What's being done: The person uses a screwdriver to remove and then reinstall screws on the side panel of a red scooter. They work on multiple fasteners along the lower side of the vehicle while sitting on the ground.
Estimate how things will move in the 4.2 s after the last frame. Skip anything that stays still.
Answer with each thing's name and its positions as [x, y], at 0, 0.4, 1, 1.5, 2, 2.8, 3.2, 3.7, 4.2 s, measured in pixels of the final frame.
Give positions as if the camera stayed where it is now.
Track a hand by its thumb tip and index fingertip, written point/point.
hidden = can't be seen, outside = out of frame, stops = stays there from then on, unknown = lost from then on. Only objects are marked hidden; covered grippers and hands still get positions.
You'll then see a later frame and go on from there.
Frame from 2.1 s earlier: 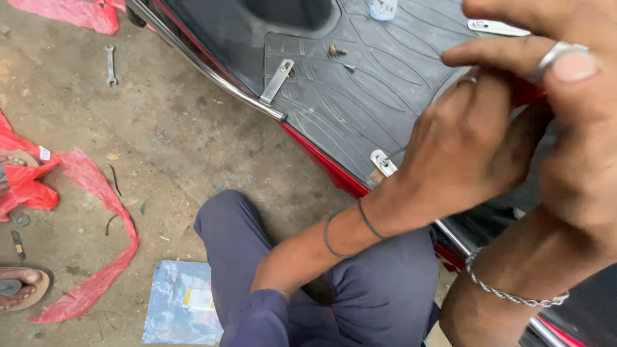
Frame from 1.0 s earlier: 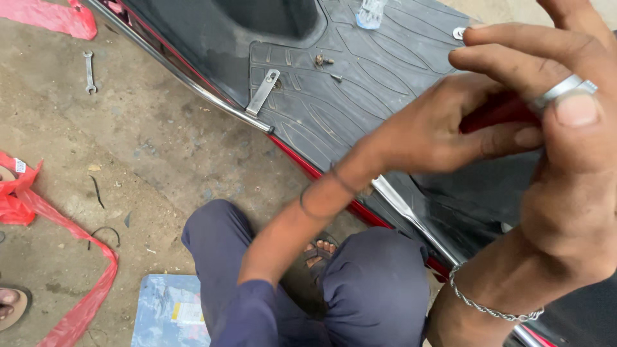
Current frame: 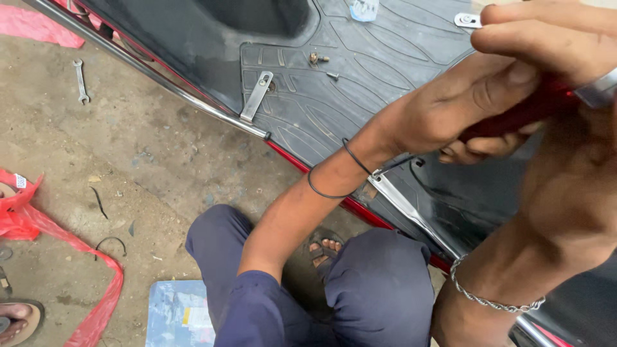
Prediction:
red-handled screwdriver: [501, 120] [521, 105] [527, 76] [548, 63] [538, 100] [502, 102] [517, 105] [509, 116] [513, 119]
left hand: [515, 69]/[534, 130] [540, 114]/[515, 93] [543, 95]/[525, 62] [535, 86]/[565, 78] [514, 75]/[543, 122] [523, 134]/[489, 99] [513, 110]/[504, 68] [528, 119]/[523, 64] [540, 127]/[540, 82]
right hand: [588, 92]/[506, 48] [590, 107]/[515, 52] [575, 101]/[508, 50] [575, 99]/[518, 47] [561, 116]/[516, 66] [603, 103]/[556, 48] [580, 113]/[542, 55] [562, 118]/[533, 60] [550, 116]/[527, 61]

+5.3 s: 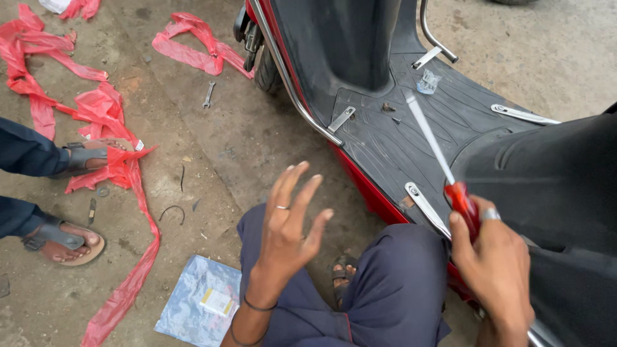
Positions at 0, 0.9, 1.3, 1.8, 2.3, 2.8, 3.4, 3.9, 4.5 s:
red-handled screwdriver: [453, 190] [455, 107] [415, 60] [404, 62] [395, 56] [383, 52] [383, 42] stops
left hand: [326, 215]/[318, 187] [322, 204]/[314, 186] [351, 120]/[345, 79] [347, 120]/[345, 79] [348, 119]/[347, 82] [345, 118]/[344, 83] [340, 116]/[342, 87] stops
right hand: [453, 217]/[466, 202] [489, 96]/[522, 80] [440, 38]/[466, 18] [429, 38]/[451, 18] [409, 30]/[436, 11] outside/[420, 4] outside/[427, 30] outside/[429, 19] outside/[426, 19]

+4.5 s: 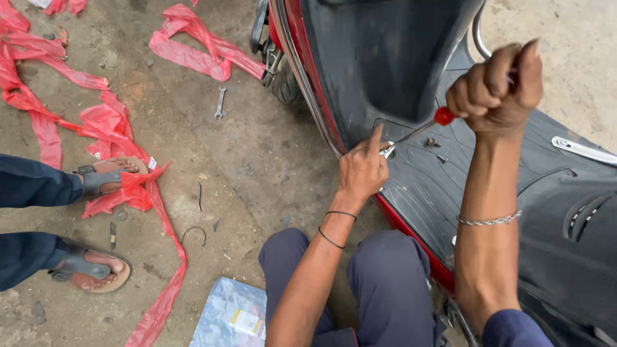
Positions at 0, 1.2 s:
right hand: [525, 57]/[503, 92] [528, 74]/[495, 77]

